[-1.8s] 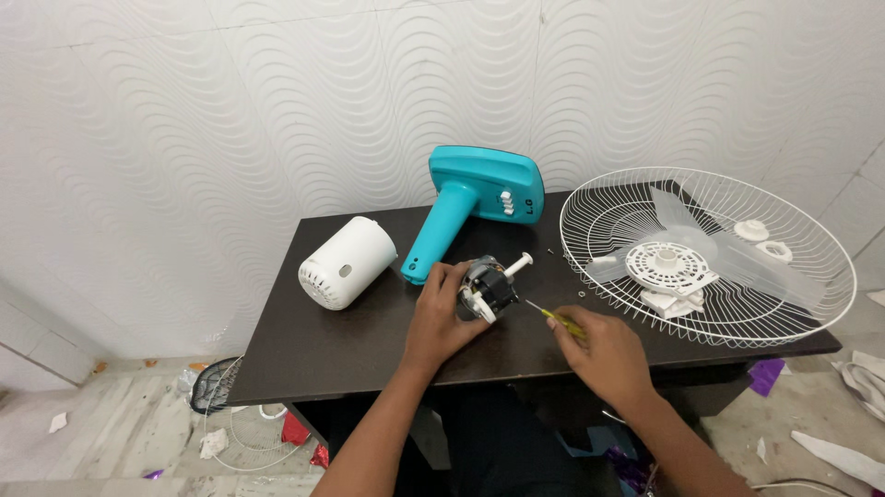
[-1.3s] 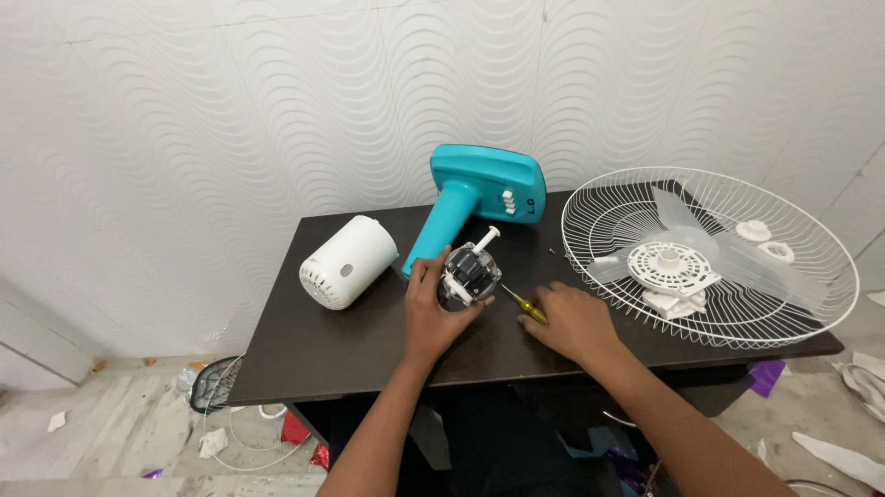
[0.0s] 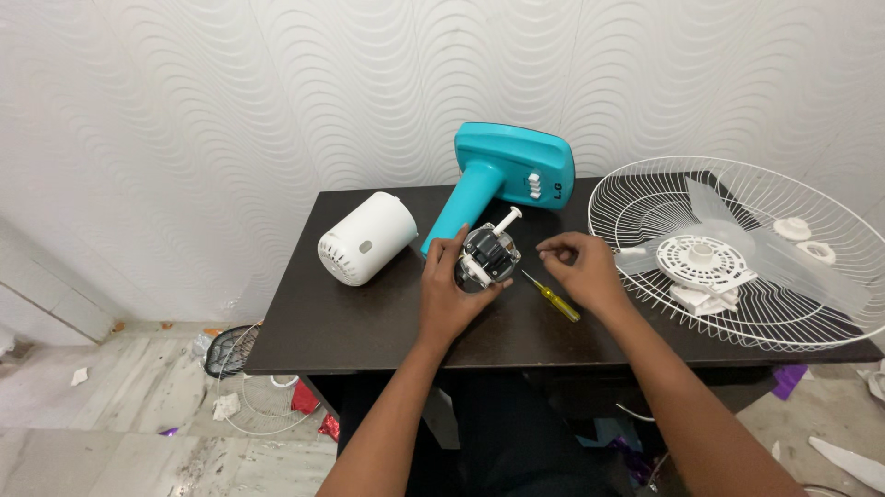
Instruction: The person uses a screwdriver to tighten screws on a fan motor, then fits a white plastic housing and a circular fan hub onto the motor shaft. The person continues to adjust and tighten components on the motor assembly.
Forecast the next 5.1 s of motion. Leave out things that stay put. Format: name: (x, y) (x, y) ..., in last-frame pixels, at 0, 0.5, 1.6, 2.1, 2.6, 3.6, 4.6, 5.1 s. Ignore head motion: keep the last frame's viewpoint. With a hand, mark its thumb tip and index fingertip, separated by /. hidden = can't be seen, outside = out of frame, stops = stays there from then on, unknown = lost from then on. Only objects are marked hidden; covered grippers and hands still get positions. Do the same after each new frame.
small metal screw: (541, 251) (516, 272) (510, 272) hidden hidden hidden hidden hidden
right hand: (541, 259)/(537, 250) (519, 278)/(519, 269) (510, 275)/(515, 269) (562, 309)/(565, 296) (567, 307)/(564, 285) (551, 305)/(558, 279) stops

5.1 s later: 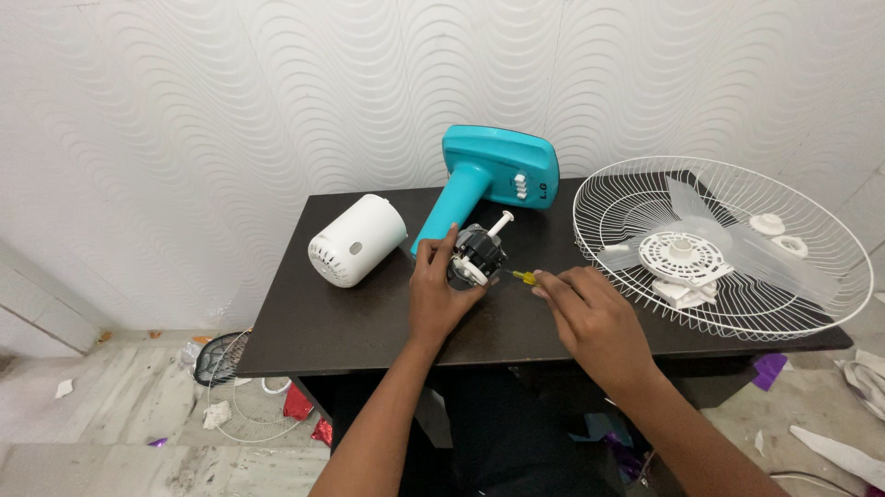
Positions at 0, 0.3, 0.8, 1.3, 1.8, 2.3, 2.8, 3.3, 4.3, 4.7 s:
right hand: (540, 297)/(537, 273) (538, 295)/(539, 271) (530, 294)/(539, 277) (530, 295)/(542, 281) (525, 288)/(549, 286) (531, 287)/(557, 281) (529, 288)/(552, 278) (536, 290)/(548, 270) (530, 288)/(556, 282) (525, 287)/(554, 285)

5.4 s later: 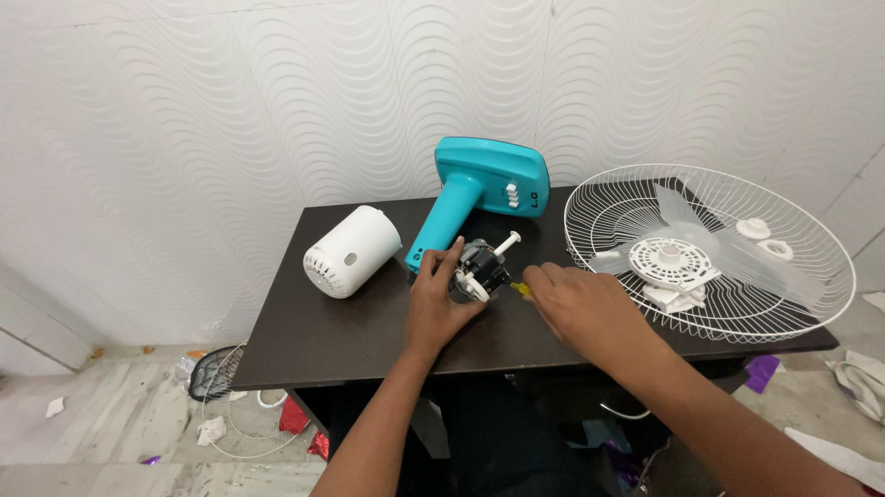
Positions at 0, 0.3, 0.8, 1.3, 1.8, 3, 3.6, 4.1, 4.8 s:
fan motor with white knob: (480, 271) (483, 274) (480, 272) (479, 272) (496, 286) (496, 284) (485, 274) (489, 277) (504, 290)
yellow-handled screwdriver: (521, 289) (523, 290) (522, 291) (518, 286) (534, 314) (533, 321) (516, 301) (518, 307) (522, 326)
left hand: (492, 300)/(463, 239) (488, 303)/(464, 238) (492, 298)/(461, 238) (490, 301)/(464, 242) (490, 312)/(481, 255) (494, 311)/(480, 252) (496, 303)/(467, 242) (495, 308)/(472, 243) (494, 317)/(490, 259)
right hand: (531, 298)/(544, 288) (527, 301)/(540, 284) (524, 298)/(541, 289) (523, 297)/(534, 288) (535, 323)/(550, 316) (541, 324)/(537, 332) (530, 319)/(521, 296) (528, 325)/(524, 305) (525, 344)/(528, 324)

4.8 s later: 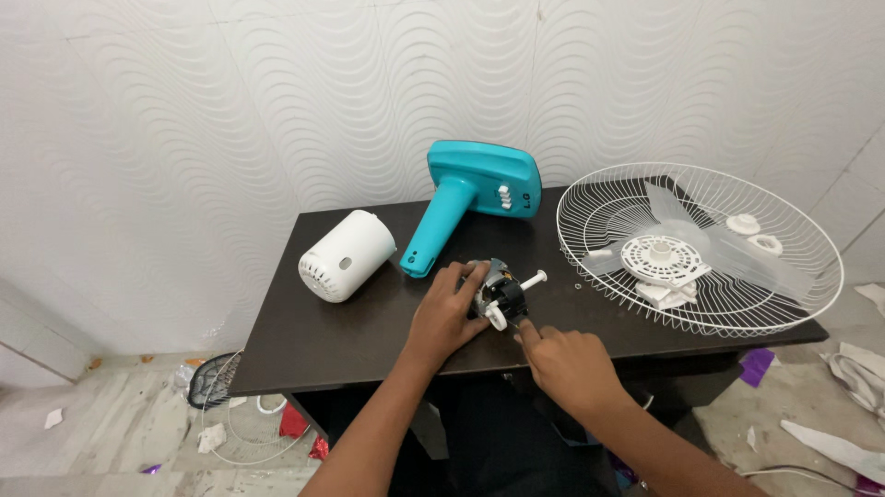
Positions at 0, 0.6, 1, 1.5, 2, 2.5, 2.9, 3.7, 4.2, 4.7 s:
fan motor with white knob: (499, 293) (498, 291) (499, 293) (500, 292) (488, 282) (463, 266) (464, 269) (485, 287) stops
yellow-handled screwdriver: (519, 329) (532, 333) (531, 331) (542, 337) (544, 322) (514, 291) (506, 284) (526, 309) (530, 312) (540, 318)
left hand: (491, 320)/(485, 263) (491, 319)/(489, 261) (491, 320)/(490, 261) (510, 332)/(487, 263) (502, 312)/(472, 250) (477, 287)/(445, 237) (479, 290)/(448, 241) (498, 320)/(466, 259) (498, 319)/(468, 264) (495, 324)/(470, 266)
right hand: (521, 346)/(524, 326) (520, 325)/(515, 333) (530, 330)/(521, 340) (527, 337)/(523, 328) (533, 324)/(540, 318) (522, 305)/(517, 287) (518, 301)/(510, 280) (534, 326)/(523, 301) (533, 327)/(530, 306) (530, 321)/(529, 310)

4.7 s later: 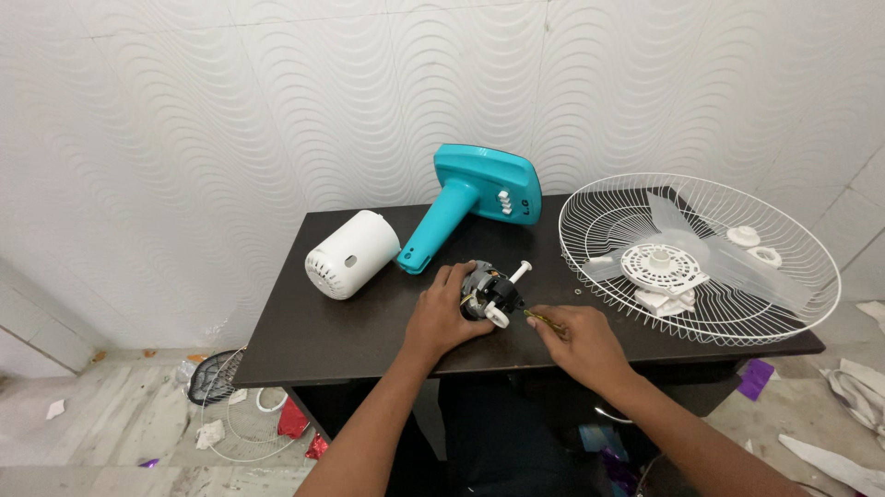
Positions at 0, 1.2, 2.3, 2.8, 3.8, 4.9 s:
fan motor with white knob: (489, 293) (467, 279) (482, 290) (500, 307) (494, 301) (465, 280)
yellow-handled screwdriver: (541, 319) (492, 299) (508, 320) (525, 342) (550, 307) (557, 288)
left hand: (497, 324)/(473, 266) (490, 303)/(461, 254) (495, 323)/(469, 257) (504, 340)/(485, 271) (499, 335)/(480, 266) (462, 283)/(460, 277)
right hand: (531, 322)/(531, 311) (508, 321)/(500, 297) (515, 339)/(519, 320) (528, 359)/(530, 341) (544, 315)/(548, 291) (470, 321)/(485, 260)

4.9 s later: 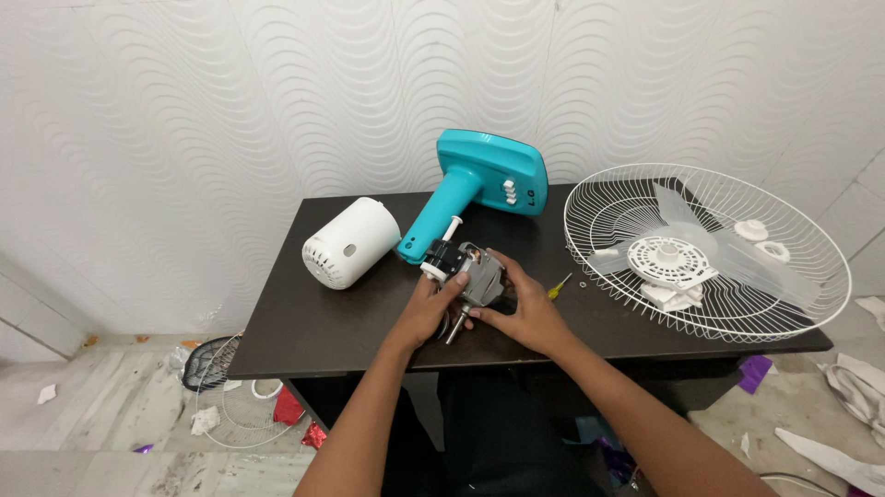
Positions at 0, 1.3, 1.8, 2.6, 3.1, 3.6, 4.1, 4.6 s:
fan motor with white knob: (467, 272) (482, 273) (502, 264) (488, 265) (484, 273) (482, 274) (477, 282) (466, 289)
left hand: (465, 275)/(462, 269) (463, 285)/(471, 280) (463, 277)/(482, 282) (495, 305)/(482, 262) (499, 308)/(482, 264) (496, 303)/(473, 261) (492, 290)/(464, 259) (481, 312)/(469, 270)
right hand: (472, 315)/(488, 251) (483, 314)/(499, 248) (518, 279)/(516, 253) (498, 303)/(522, 261) (484, 315)/(512, 254) (489, 310)/(507, 254) (487, 313)/(501, 266) (488, 318)/(494, 275)

